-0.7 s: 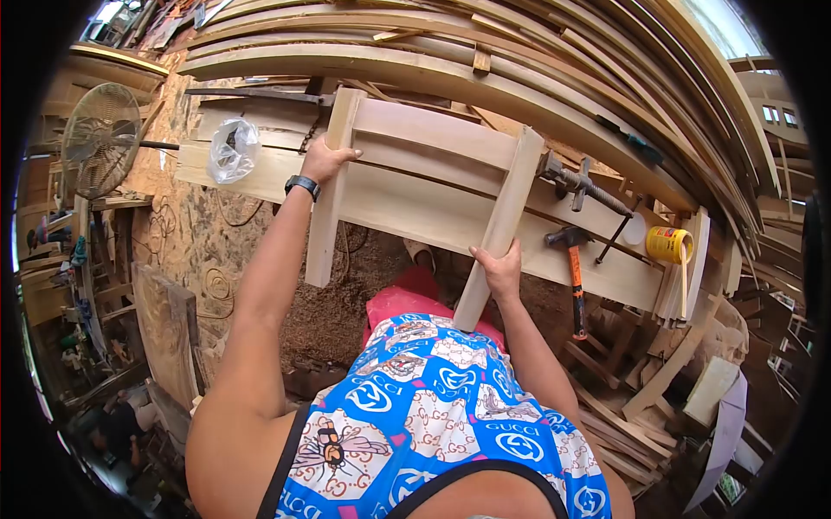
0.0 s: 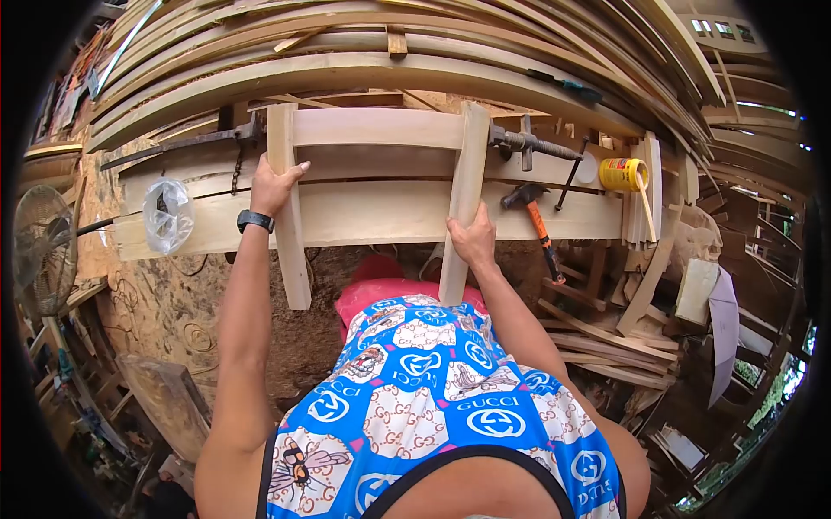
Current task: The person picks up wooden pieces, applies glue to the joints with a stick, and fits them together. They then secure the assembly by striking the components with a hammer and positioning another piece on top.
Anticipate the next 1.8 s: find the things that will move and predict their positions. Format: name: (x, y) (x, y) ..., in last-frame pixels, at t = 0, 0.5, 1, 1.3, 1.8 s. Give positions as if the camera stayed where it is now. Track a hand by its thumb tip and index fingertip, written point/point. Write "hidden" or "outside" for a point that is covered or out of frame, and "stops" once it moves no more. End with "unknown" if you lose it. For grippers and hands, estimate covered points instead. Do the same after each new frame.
wooden frame with two legs and crossbar: (378, 128) (363, 124) (354, 128) stops
small thin wooden strip: (296, 40) (296, 40) (276, 46) (240, 60) (258, 109)
left hand: (304, 162)/(280, 149) (296, 158)/(266, 141) (290, 161)/(265, 145) stops
right hand: (452, 215)/(473, 195) (434, 145)/(459, 111) (291, 44)/(275, 37) (229, 63)/(220, 54) (243, 96)/(251, 80)

